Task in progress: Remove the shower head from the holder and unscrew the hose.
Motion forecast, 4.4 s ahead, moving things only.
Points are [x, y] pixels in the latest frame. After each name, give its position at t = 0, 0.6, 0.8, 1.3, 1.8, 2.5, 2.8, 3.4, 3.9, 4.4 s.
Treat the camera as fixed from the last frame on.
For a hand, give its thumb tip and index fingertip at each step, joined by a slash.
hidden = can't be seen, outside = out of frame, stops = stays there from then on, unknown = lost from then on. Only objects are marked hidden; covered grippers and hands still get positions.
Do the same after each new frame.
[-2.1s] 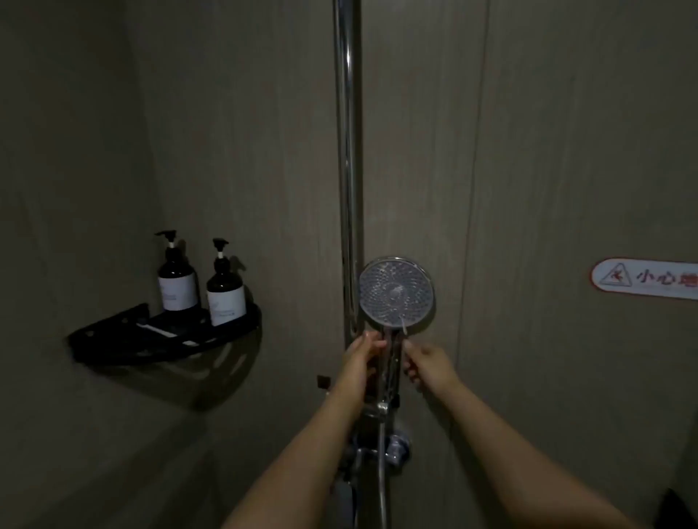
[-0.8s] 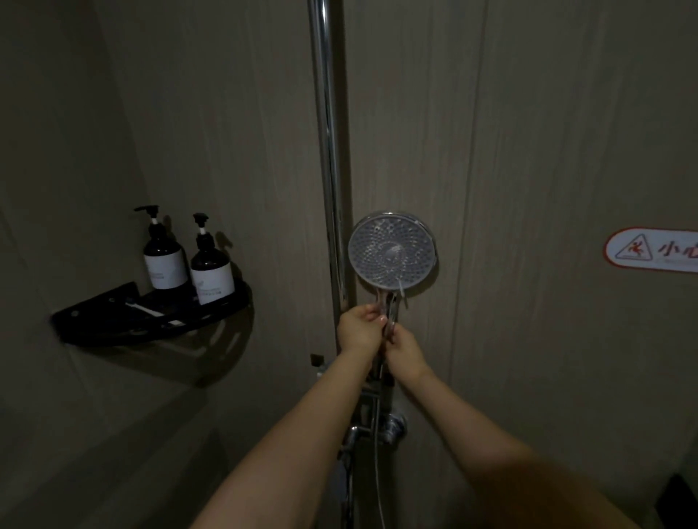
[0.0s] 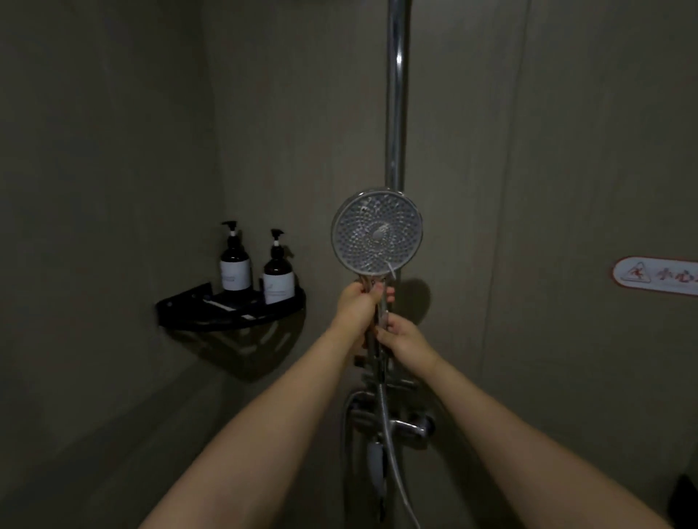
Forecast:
round chrome shower head: [376, 248] [116, 271] [70, 280] [80, 287] [108, 270] [71, 295] [90, 289] [92, 287] [92, 288] [108, 284]
flexible metal shower hose: [393, 458] outside outside outside outside outside outside outside outside outside
left hand: [380, 285]/[389, 284] [158, 311]/[171, 308] [121, 312]/[133, 319] [128, 317]/[135, 321] [157, 309]/[160, 309] [134, 322]/[136, 323] [149, 320]/[151, 320] [151, 317]/[153, 315] [150, 320]/[150, 320] [160, 314]/[162, 315]
right hand: [371, 331]/[365, 328] [191, 414]/[170, 429] [164, 418]/[144, 437] [186, 416]/[173, 427] [208, 405]/[208, 415] [205, 415]/[211, 414] [217, 407]/[211, 413] [225, 388]/[204, 407] [219, 389]/[199, 413] [221, 387]/[209, 412]

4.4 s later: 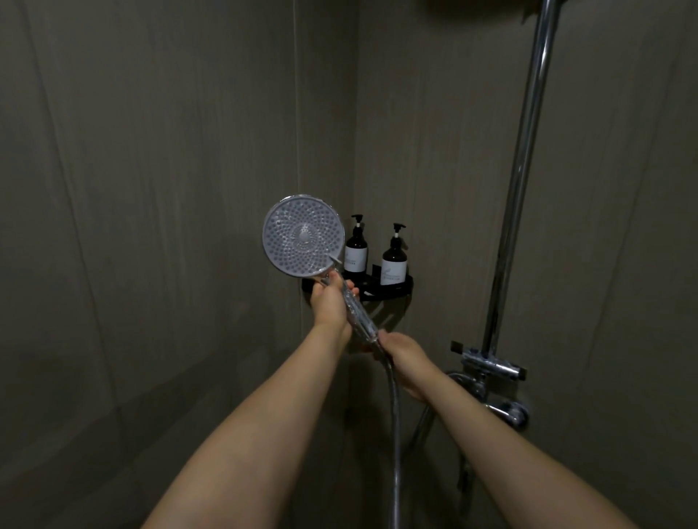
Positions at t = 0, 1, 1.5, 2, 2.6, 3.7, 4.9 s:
round chrome shower head: [311, 250] [312, 250] [311, 248] [310, 250] [308, 252] [302, 255] [342, 271]
flexible metal shower hose: [397, 447] [406, 452] [398, 451] [401, 451] [398, 452] [399, 464] [419, 435]
left hand: [338, 275]/[340, 275] [340, 276]/[344, 276] [338, 275]/[342, 275] [337, 275]/[340, 276] [335, 277]/[339, 277] [331, 280]/[332, 281] [352, 304]/[357, 306]
right hand: [374, 332]/[367, 346] [371, 339]/[369, 346] [374, 337]/[366, 345] [370, 343]/[365, 348] [369, 341]/[363, 345] [370, 374]/[367, 365] [408, 326]/[408, 320]

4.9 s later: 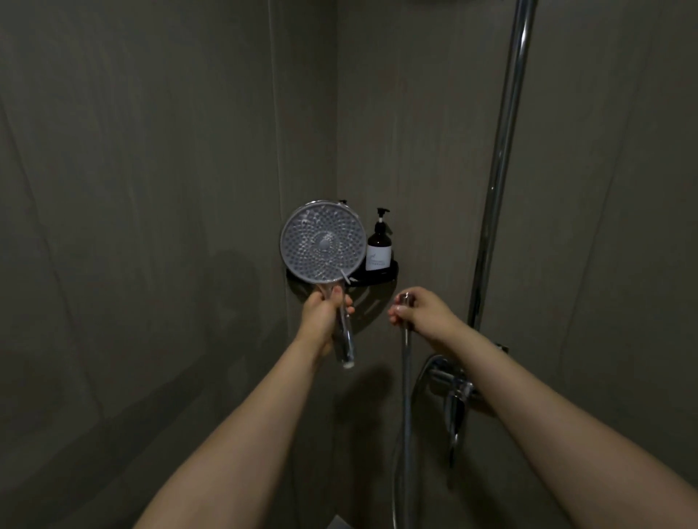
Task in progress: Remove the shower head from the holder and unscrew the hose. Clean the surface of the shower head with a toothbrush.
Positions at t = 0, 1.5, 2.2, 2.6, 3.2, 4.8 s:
round chrome shower head: [326, 256] [414, 279] [421, 295] [419, 298] [412, 302] [282, 236]
flexible metal shower hose: [407, 414] [489, 414] [493, 422] [493, 425] [495, 425] hidden
white toothbrush: hidden [349, 264] [349, 264] [349, 264] [349, 264] [331, 262]
left hand: [337, 289]/[343, 291] [424, 305]/[430, 305] [429, 320]/[436, 319] [426, 324]/[432, 323] [418, 326]/[424, 326] [287, 259]/[293, 262]
right hand: [394, 309]/[394, 303] [498, 340]/[496, 331] [496, 336]/[494, 337] [498, 335]/[498, 335] [495, 343]/[497, 347] [338, 271]/[340, 270]

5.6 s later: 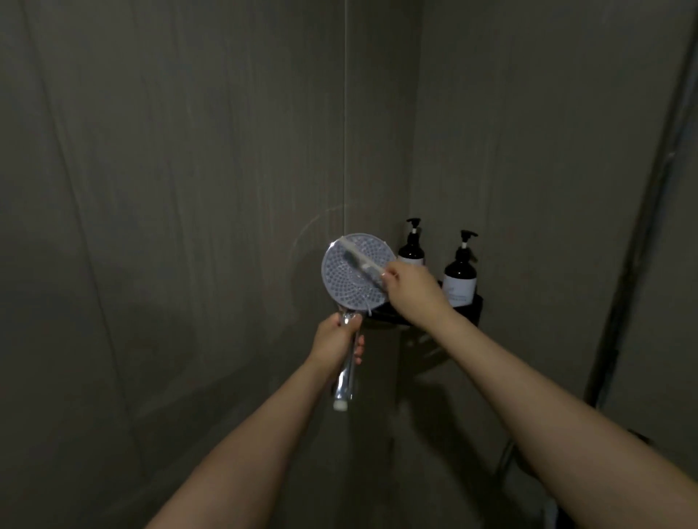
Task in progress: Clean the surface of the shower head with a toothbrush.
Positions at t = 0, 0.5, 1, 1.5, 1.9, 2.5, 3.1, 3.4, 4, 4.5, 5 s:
round chrome shower head: [357, 285] [356, 293] [374, 286] [383, 291] [392, 293] [384, 288] [381, 279] [378, 277] [384, 278] [379, 278] [390, 276]
white toothbrush: [370, 262] [355, 282] [372, 286] [393, 310] [448, 249] [416, 300] [409, 318] [478, 255] [449, 263] [407, 247] [396, 262]
left hand: [359, 317]/[358, 325] [362, 332]/[360, 346] [380, 329]/[381, 342] [387, 331]/[390, 347] [395, 333]/[395, 350] [390, 328]/[393, 343] [392, 320]/[394, 333] [387, 317]/[386, 334] [388, 318]/[387, 336] [382, 320]/[383, 336] [391, 317]/[390, 333]
right hand: [385, 268]/[383, 283] [377, 285]/[377, 291] [381, 298]/[382, 319] [411, 316]/[404, 330] [461, 270]/[453, 286] [432, 312]/[426, 320] [423, 321]/[431, 351] [491, 273]/[481, 290] [464, 282]/[461, 297] [418, 255]/[414, 259] [414, 273]/[407, 281]

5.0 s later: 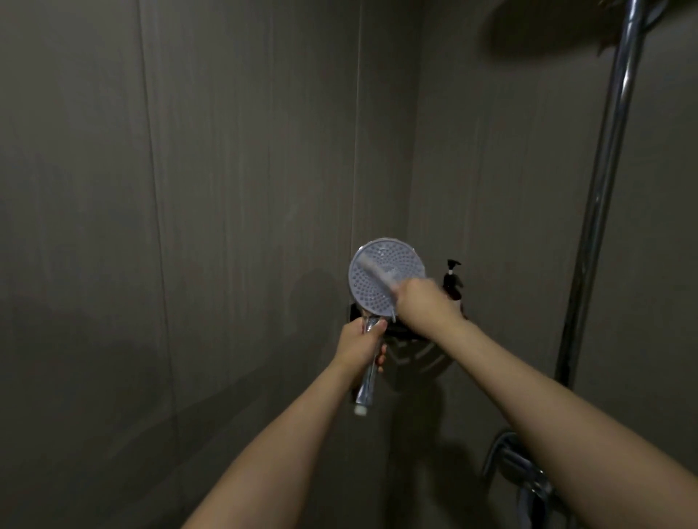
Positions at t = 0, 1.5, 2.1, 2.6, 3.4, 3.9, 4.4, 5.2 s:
round chrome shower head: [383, 290] [379, 298] [376, 297] [372, 289] [376, 277] [368, 275] [371, 276] [398, 292]
white toothbrush: [386, 279] [411, 285] [421, 302] [412, 336] [402, 373] [413, 331] [403, 383] [422, 249]
left hand: [383, 321]/[382, 332] [380, 329]/[379, 340] [361, 308]/[385, 335] [350, 298]/[385, 324] [362, 296]/[388, 317] [363, 300]/[385, 313] [363, 297]/[385, 312] [387, 313]/[403, 329]
right hand: [400, 288]/[396, 294] [425, 298]/[419, 314] [435, 311]/[435, 328] [421, 337]/[438, 356] [414, 365]/[430, 376] [419, 337]/[435, 354] [418, 379]/[438, 390] [422, 264]/[424, 288]

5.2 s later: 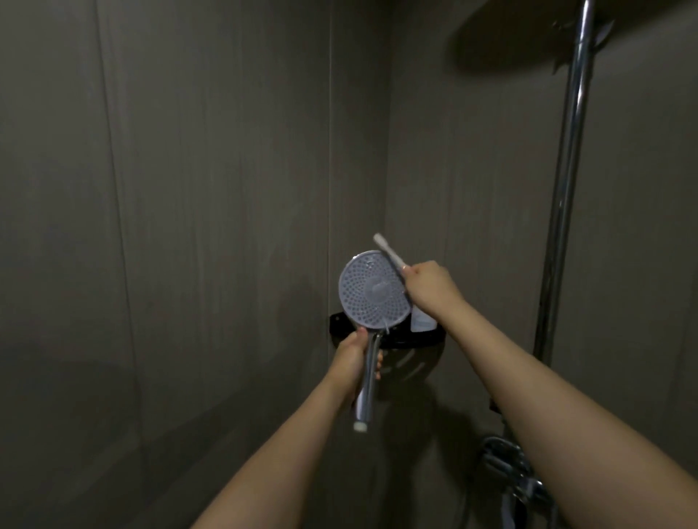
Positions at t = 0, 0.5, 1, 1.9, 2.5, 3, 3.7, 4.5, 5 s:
round chrome shower head: [374, 302] [366, 303] [380, 346] [430, 429] [441, 436] [446, 444] [440, 448] [444, 477] [446, 483]
white toothbrush: [396, 259] [390, 313] [430, 347] [447, 471] [456, 479] [460, 488] [454, 490] [459, 524] outside
left hand: [364, 324]/[380, 339] [358, 328]/[373, 342] [374, 367]/[390, 381] [454, 472]/[451, 468] [460, 480]/[459, 478] [465, 489]/[464, 488] [459, 491]/[456, 488] [464, 524]/[460, 520] outside/[464, 527]
right hand: [397, 274]/[399, 298] [397, 312]/[406, 334] [433, 362]/[432, 391] [514, 452]/[508, 467] [519, 453]/[511, 446] [513, 460]/[529, 462] [513, 471]/[522, 471] [514, 525]/outside [514, 523]/outside

